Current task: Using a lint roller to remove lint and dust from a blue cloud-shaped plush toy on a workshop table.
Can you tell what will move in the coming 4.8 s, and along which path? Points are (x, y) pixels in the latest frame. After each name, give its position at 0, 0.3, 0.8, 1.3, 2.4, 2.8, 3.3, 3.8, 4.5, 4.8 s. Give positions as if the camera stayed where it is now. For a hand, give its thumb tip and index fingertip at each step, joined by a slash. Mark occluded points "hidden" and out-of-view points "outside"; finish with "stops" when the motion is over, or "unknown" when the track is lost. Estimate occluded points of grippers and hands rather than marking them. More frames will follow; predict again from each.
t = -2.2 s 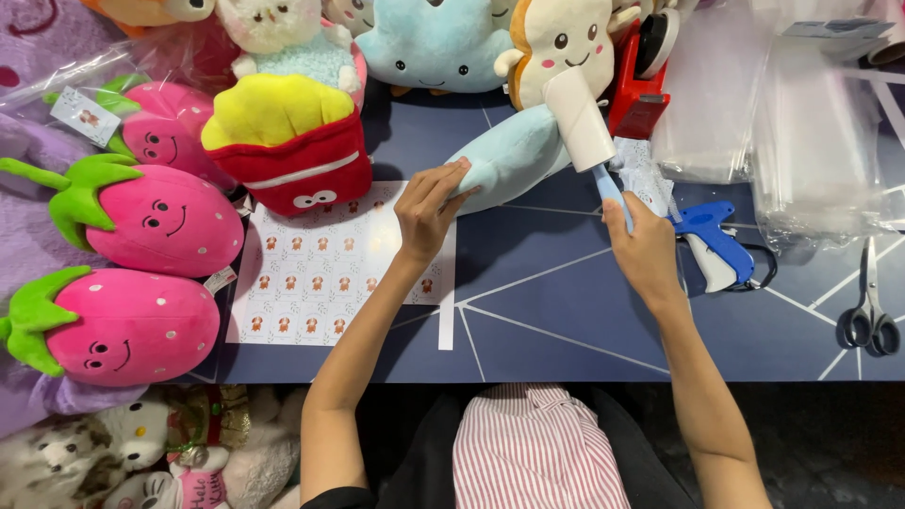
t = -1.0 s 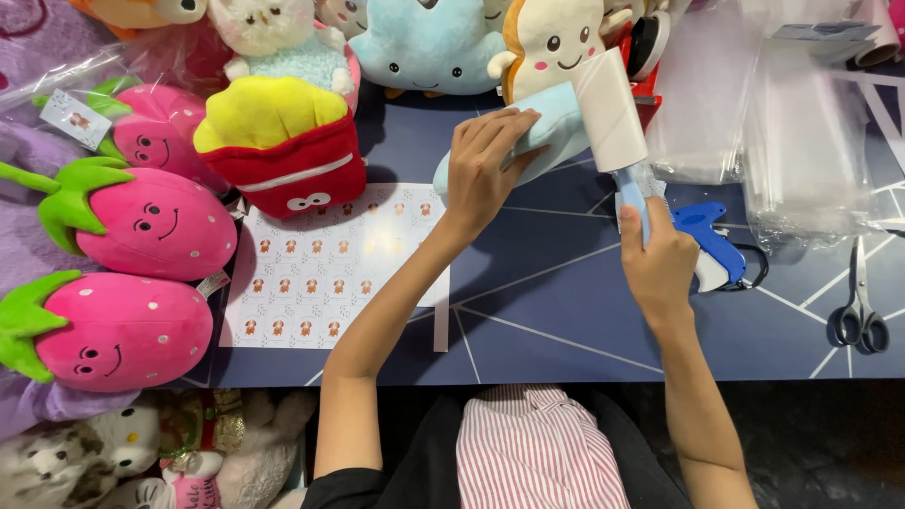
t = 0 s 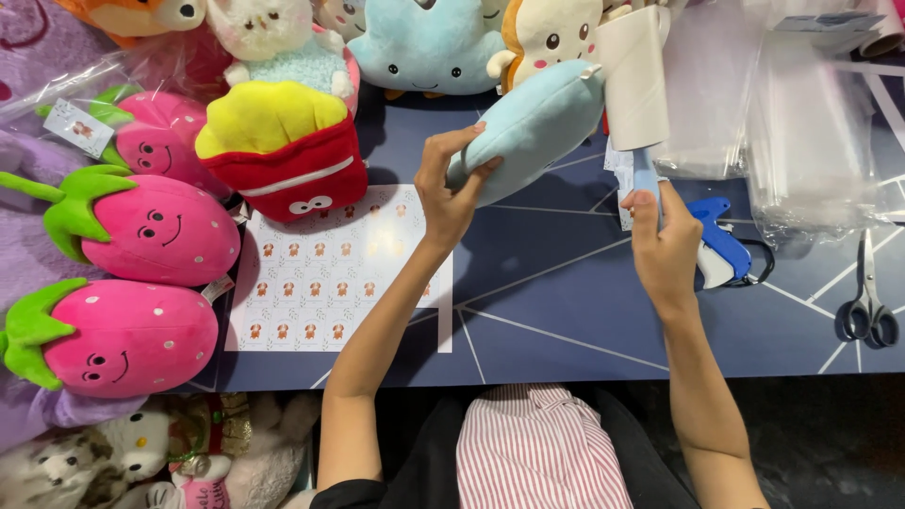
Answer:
light blue cloud plush toy: (529, 133) (515, 142) (515, 134) (501, 150) (469, 167) (463, 169) (459, 169) (465, 166) (475, 160) (469, 163)
lint roller with blue handle: (636, 99) (613, 101) (604, 101) (564, 126) (543, 147) (547, 147) (540, 161) (563, 153) (588, 150) (569, 156)
left hand: (500, 156)/(481, 136) (475, 165)/(457, 143) (472, 170)/(455, 142) (484, 175)/(467, 118) (447, 202)/(416, 168) (436, 201)/(408, 173) (435, 205)/(405, 174) (429, 207)/(404, 168) (425, 209)/(408, 172) (424, 213)/(405, 169)
right hand: (644, 191)/(627, 212) (628, 190)/(612, 213) (617, 195)/(597, 217) (580, 207)/(577, 216) (569, 214)/(567, 232) (570, 215)/(573, 231) (567, 227)/(575, 240) (588, 215)/(586, 228) (606, 211)/(597, 228) (594, 217)/(587, 232)

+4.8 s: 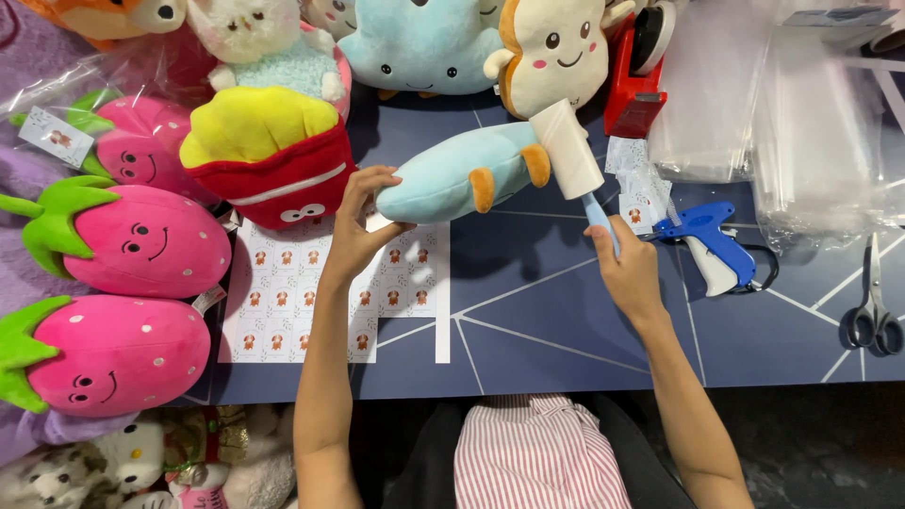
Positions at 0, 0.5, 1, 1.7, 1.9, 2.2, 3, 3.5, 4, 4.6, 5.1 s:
light blue cloud plush toy: (467, 173) (464, 168) (483, 187) (486, 188) (492, 184) (495, 179) stops
lint roller with blue handle: (571, 161) (590, 155) (609, 146) (560, 175) (532, 205) (583, 161) (567, 164) (564, 169) (563, 169) (550, 174) (550, 151)
left hand: (420, 225)/(400, 180) (392, 208)/(376, 152) (447, 246)/(395, 168) (457, 249)/(426, 188) (449, 245)/(426, 192) (441, 238)/(429, 195) (440, 232)/(434, 193) (434, 226)/(443, 200) (440, 225)/(455, 207) (439, 221)/(458, 209) (437, 218)/(453, 202)
right hand: (596, 226)/(589, 239) (609, 222)/(595, 234) (624, 215)/(611, 223) (591, 233)/(587, 245) (575, 247)/(577, 256) (605, 225)/(598, 236) (587, 231)/(584, 240) (590, 230)/(590, 234) (587, 234)/(589, 234) (575, 237)/(579, 231) (588, 212)/(594, 207)

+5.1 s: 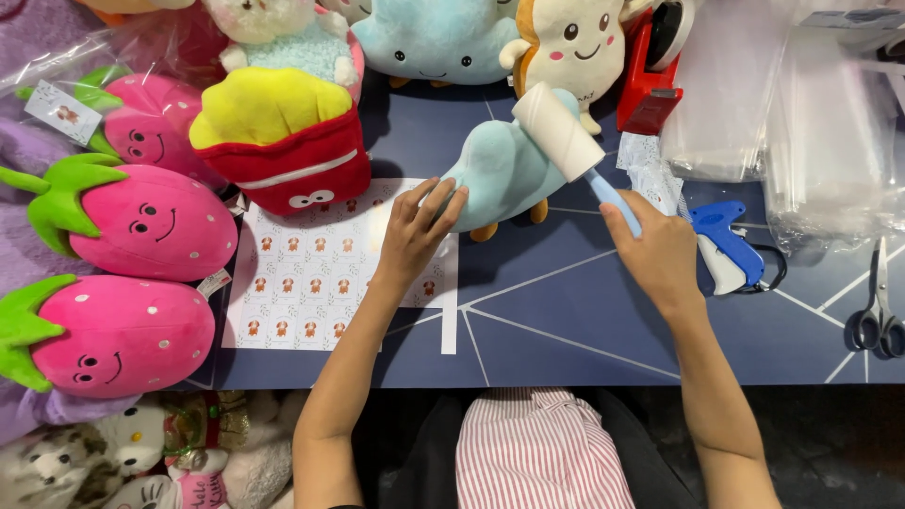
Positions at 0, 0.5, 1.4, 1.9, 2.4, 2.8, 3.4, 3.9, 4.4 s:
lint roller with blue handle: (567, 144) (588, 118) (589, 130) (558, 150) (529, 173) (576, 141) (519, 180) (536, 175) (611, 143)
left hand: (448, 209)/(467, 193) (449, 209)/(464, 189) (453, 217)/(457, 178) (462, 219)/(450, 171) (466, 221)/(441, 166) (471, 225)/(437, 166) (474, 225)/(431, 169) (473, 222)/(429, 168) (471, 215)/(426, 176)
right hand: (603, 207)/(608, 203) (611, 185)/(610, 195) (590, 200)/(582, 219) (571, 217)/(577, 230) (552, 237)/(565, 238) (586, 213)/(595, 218) (557, 237)/(566, 230) (562, 241)/(575, 236) (610, 213)/(618, 221)

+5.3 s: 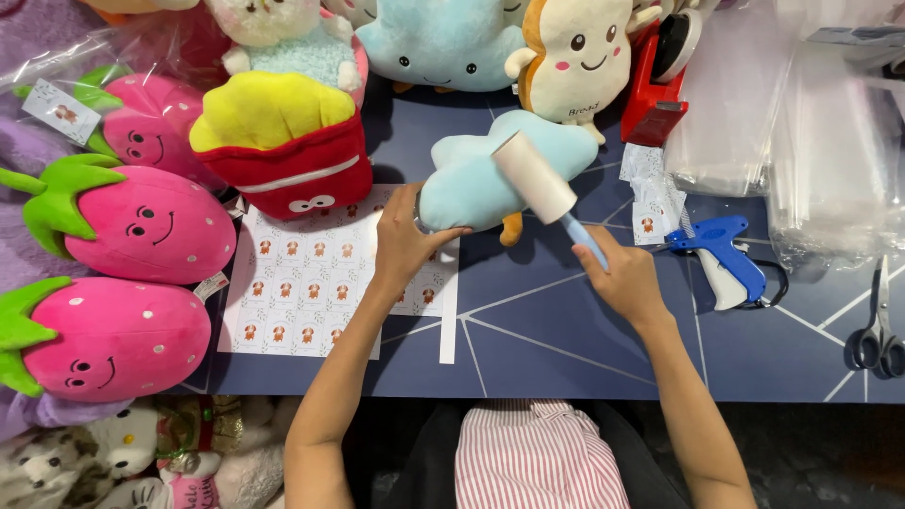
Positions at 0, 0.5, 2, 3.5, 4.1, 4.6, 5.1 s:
light blue cloud plush toy: (503, 174) (511, 177) (513, 166) (521, 175) stops
lint roller with blue handle: (544, 189) (615, 161) (521, 207) (566, 179) (569, 173) (557, 189) (567, 174)
left hand: (471, 231)/(429, 186) (472, 244)/(440, 194) (458, 225)/(449, 187) (458, 220)/(478, 211) (464, 223)/(483, 215) (468, 223)/(485, 211) (469, 227)/(480, 206)
right hand: (574, 248)/(582, 237) (623, 220)/(629, 215) (561, 260)/(560, 235) (598, 245)/(584, 222) (610, 235)/(577, 224) (590, 245)/(572, 248) (591, 239)/(588, 251)

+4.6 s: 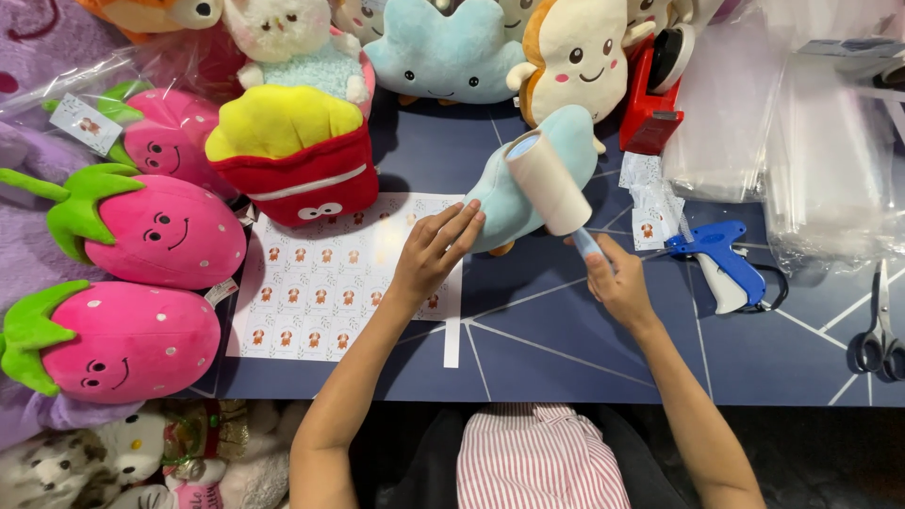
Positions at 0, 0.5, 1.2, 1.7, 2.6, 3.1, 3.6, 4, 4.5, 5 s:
lint roller with blue handle: (557, 195) (566, 181) (570, 182) (570, 184) (566, 179) (557, 174) (532, 164) (522, 167) (524, 200) (507, 218)
left hand: (471, 229)/(487, 216) (472, 233)/(482, 211) (470, 234)/(480, 209) (471, 232)/(478, 206) (465, 233)/(474, 201) (463, 230)/(471, 200) (462, 229)/(472, 200) (463, 228)/(470, 196) (468, 236)/(458, 193) (472, 236)/(442, 192)
right hand: (590, 249)/(572, 253) (591, 244)/(589, 256) (592, 245)/(599, 257) (592, 246)/(599, 258) (589, 245)/(593, 256) (581, 238)/(591, 247) (577, 225)/(596, 230) (569, 225)/(586, 227) (559, 257)/(575, 257) (548, 266)/(563, 262)

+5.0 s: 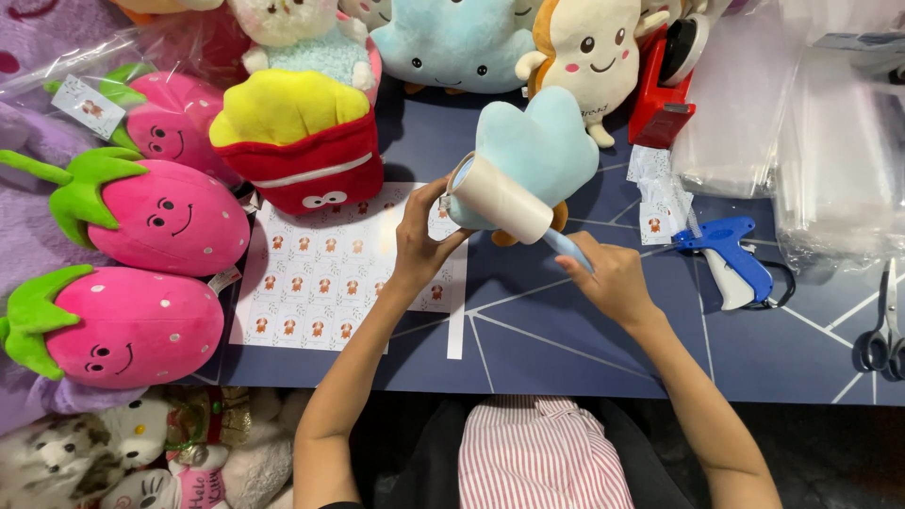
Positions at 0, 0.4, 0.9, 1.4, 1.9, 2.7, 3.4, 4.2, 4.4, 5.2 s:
light blue cloud plush toy: (526, 160) (519, 162) (516, 161) (514, 161) (508, 173) (505, 173) (506, 171) (520, 160) stops
lint roller with blue handle: (513, 208) (553, 166) (594, 154) (587, 163) (537, 184) (587, 161) (594, 164) (528, 203) (562, 174) (586, 162)
left hand: (478, 225)/(449, 180) (482, 226)/(452, 180) (479, 220)/(442, 176) (478, 218)/(439, 174) (473, 215)/(429, 177) (475, 218)/(431, 181) (473, 220)/(431, 182) (479, 223)/(451, 186) (473, 223)/(452, 186) (482, 228)/(461, 191)
right hand: (554, 257)/(569, 254) (573, 239)/(580, 244) (602, 222)/(598, 241) (589, 232)/(587, 245) (552, 253)/(566, 250) (591, 229)/(583, 244) (593, 231)/(588, 243) (553, 262)/(568, 261) (574, 241)/(582, 248) (591, 231)/(593, 248)

